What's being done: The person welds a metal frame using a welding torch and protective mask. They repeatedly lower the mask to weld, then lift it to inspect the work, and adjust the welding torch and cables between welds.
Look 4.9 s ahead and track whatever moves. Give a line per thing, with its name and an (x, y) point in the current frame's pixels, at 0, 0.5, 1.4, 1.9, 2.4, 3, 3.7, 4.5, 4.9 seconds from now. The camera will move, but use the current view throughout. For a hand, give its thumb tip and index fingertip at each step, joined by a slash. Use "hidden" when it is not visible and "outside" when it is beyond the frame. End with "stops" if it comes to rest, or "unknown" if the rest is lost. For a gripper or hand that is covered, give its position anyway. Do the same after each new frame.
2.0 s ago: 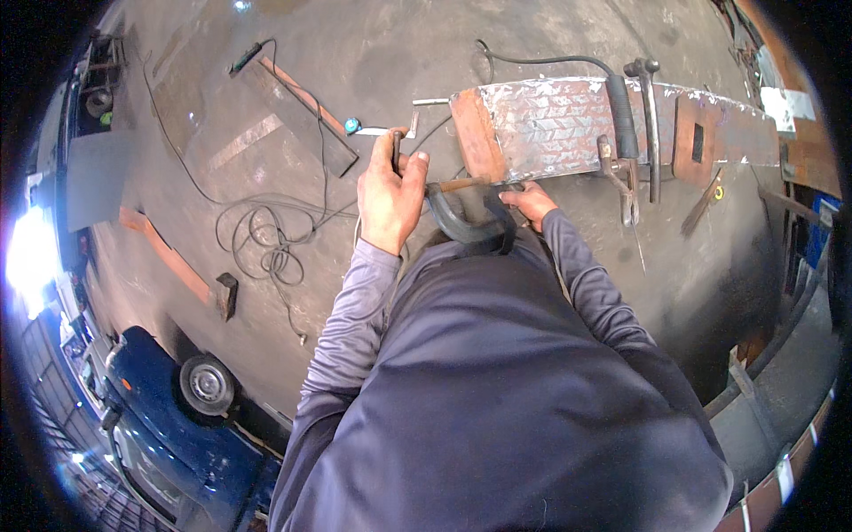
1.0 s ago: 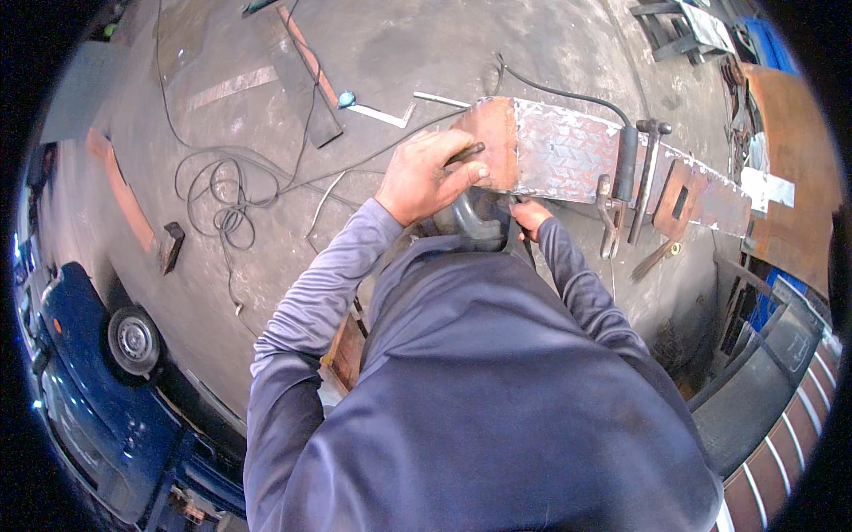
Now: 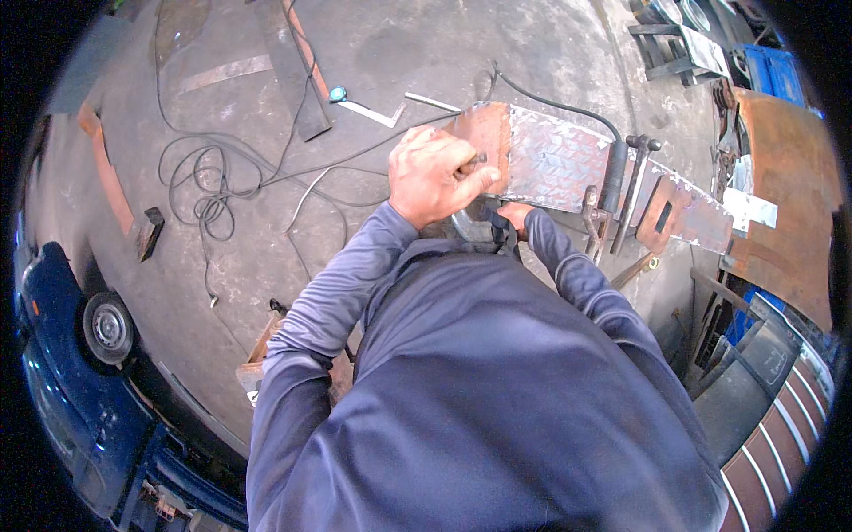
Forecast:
large metal C-clamp: (466, 223) (470, 222) (460, 196) (460, 204) stops
left hand: (492, 174)/(468, 165) (483, 192)/(467, 172) (456, 164)/(452, 151) (437, 172)/(436, 139) (366, 229)/(368, 222) (370, 308)/(370, 308) (365, 296)/(365, 294) (332, 255)/(333, 252) (320, 247)/(320, 247)
right hand: (497, 235)/(496, 229) (493, 217)/(490, 222) (504, 205)/(499, 203) (513, 226)/(509, 230) (497, 300)/(495, 296) (522, 281)/(522, 280) (534, 266)/(533, 263) (471, 318)/(472, 314) (457, 303)/(457, 300)

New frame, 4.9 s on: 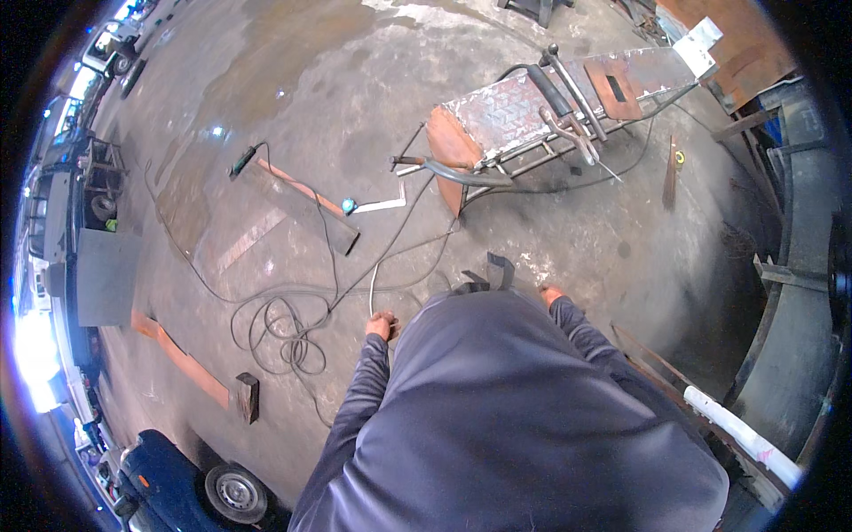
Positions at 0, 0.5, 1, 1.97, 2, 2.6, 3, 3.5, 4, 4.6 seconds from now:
left hand: (390, 312)/(391, 313) (377, 323)/(379, 324) (379, 302)/(380, 302) (336, 253)/(339, 256) (334, 252)/(337, 255) (318, 254)/(319, 255) (318, 253)/(321, 256) (312, 258)/(314, 262) (316, 264)/(317, 268) (300, 254)/(303, 255)
right hand: (535, 294)/(535, 293) (521, 292)/(520, 292) (511, 280)/(512, 278) (477, 285)/(478, 286) (474, 289)/(475, 289) (444, 328)/(449, 328) (448, 319)/(449, 323) (443, 304)/(446, 307) (441, 311)/(443, 313) (426, 308)/(428, 310)

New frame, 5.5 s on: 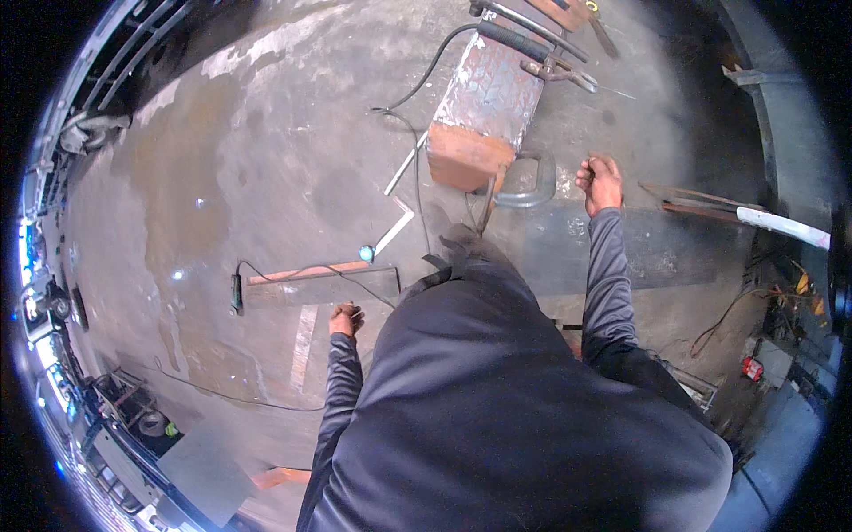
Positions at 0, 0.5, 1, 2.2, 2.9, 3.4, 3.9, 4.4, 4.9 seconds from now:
brown handheld welding mask: (562, 9) (562, 9) (562, 9) (562, 9) hidden hidden (379, 27) (478, 406) (540, 382)
welding torch (electrode holder with cable): (539, 55) (539, 55) (539, 55) (539, 55) (539, 55) (539, 55) (539, 55) (508, 42) (506, 34)
left hand: (351, 303)/(353, 302) (342, 266)/(344, 267) (359, 295)/(361, 294) (515, 12)/outside outside outside (213, 30)/(249, 9) (421, 403)/(432, 397) (486, 383)/(491, 367)
right hand: (594, 160)/(590, 155) (598, 139)/(595, 132) (621, 225)/(621, 215) (610, 208)/(605, 208) (600, 289)/(599, 288) (612, 255)/(606, 256) (606, 150)/(597, 148) (515, 30)/(508, 36) (502, 29)/(497, 40)

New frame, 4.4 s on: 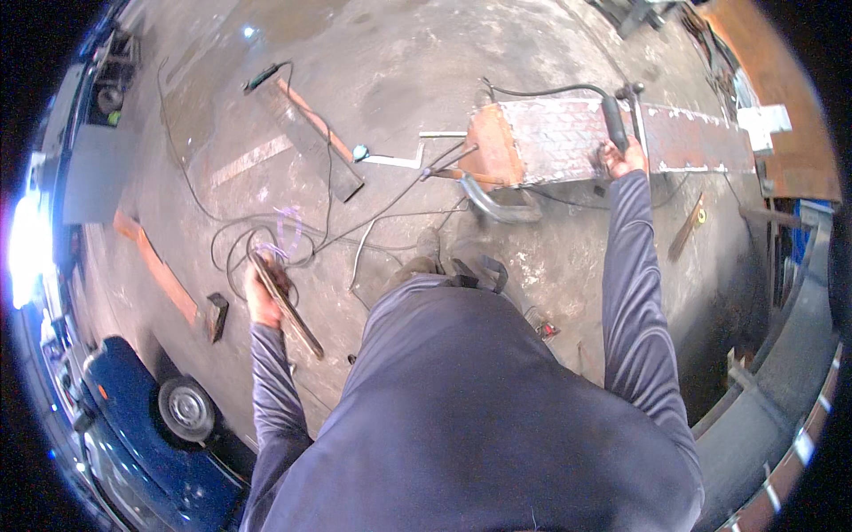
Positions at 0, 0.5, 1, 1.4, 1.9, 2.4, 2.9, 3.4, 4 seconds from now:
brown handheld welding mask: (286, 305) (348, 357) (342, 335) (329, 302) (288, 277) (284, 247) (278, 229) (316, 332) (385, 348)
welding torch (electrode holder with cable): (616, 140) (622, 138) (608, 130) (606, 132) (620, 143) (595, 66) (404, 44) (372, 158) (394, 254)
left hand: (259, 255)/(269, 260) (314, 309)/(330, 303) (314, 269)/(330, 263) (320, 235)/(338, 237) (291, 210)/(308, 214) (294, 181)/(311, 187) (304, 161)/(323, 165) (335, 216)/(353, 223) (407, 291)/(413, 292)
right hand: (630, 138)/(620, 136) (624, 131)/(612, 133) (617, 131)/(608, 134) (624, 133)/(604, 122) (616, 133)/(618, 149) (592, 51)/(569, 53) (359, 57)/(343, 60) (361, 230)/(338, 226) (430, 319)/(412, 256)

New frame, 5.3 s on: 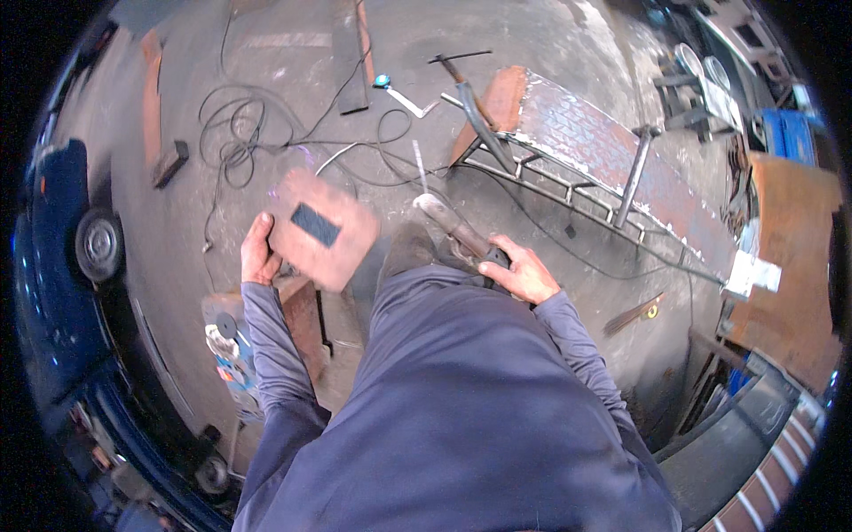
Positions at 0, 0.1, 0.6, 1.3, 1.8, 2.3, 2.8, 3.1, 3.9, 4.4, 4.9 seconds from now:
brown handheld welding mask: (319, 227) (320, 205) (348, 177) (342, 222) (345, 222) (393, 211) (409, 205) (402, 204) (341, 197) (378, 173) (406, 163)
welding torch (electrode holder with cable): (469, 239) (478, 244) (516, 234) (538, 226) (536, 224) (552, 247) (553, 256) (550, 246) (540, 250) (560, 227) (557, 224)
left hand: (270, 217)/(279, 208) (272, 221)/(278, 207) (324, 221)/(318, 197) (323, 256)/(311, 239) (331, 254)/(319, 233) (385, 249)/(367, 218) (407, 244)/(385, 207) (401, 245)/(380, 208) (310, 263)/(303, 242) (335, 246)/(322, 225) (360, 234)/(347, 211)
right hand: (485, 267)/(492, 240) (494, 270)/(502, 245) (521, 255)/(532, 233) (538, 244)/(548, 222) (535, 240)/(544, 219) (540, 237)/(549, 217) (538, 236)/(549, 226) (539, 235)/(549, 215) (552, 279)/(554, 251) (566, 246)/(562, 229) (563, 236)/(557, 223)

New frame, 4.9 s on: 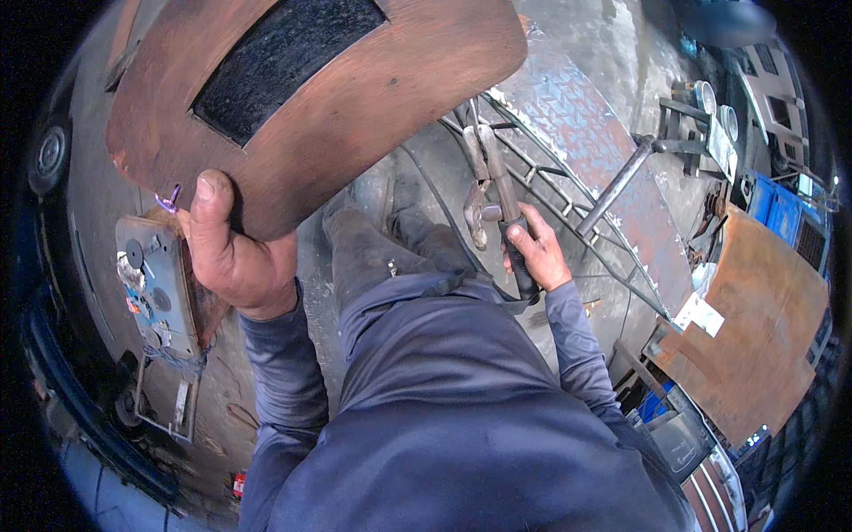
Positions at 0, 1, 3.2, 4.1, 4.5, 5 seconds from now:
brown handheld welding mask: (304, 86) (472, 142) (301, 89) (404, 120) (463, 147) (465, 147)
welding torch (electrode holder with cable): (507, 210) (529, 275) (515, 199) (517, 232) (525, 260) (526, 259)
left hand: (209, 187)/(207, 149) (367, 216)/(338, 138) (211, 180)/(227, 146) (303, 200)/(291, 132) (383, 218)/(359, 132) (384, 212)/(359, 132)
right hand: (511, 228)/(508, 209) (515, 240)/(514, 235) (517, 221)/(515, 199) (510, 214)/(509, 202) (515, 225)/(512, 229) (515, 226)/(513, 223)

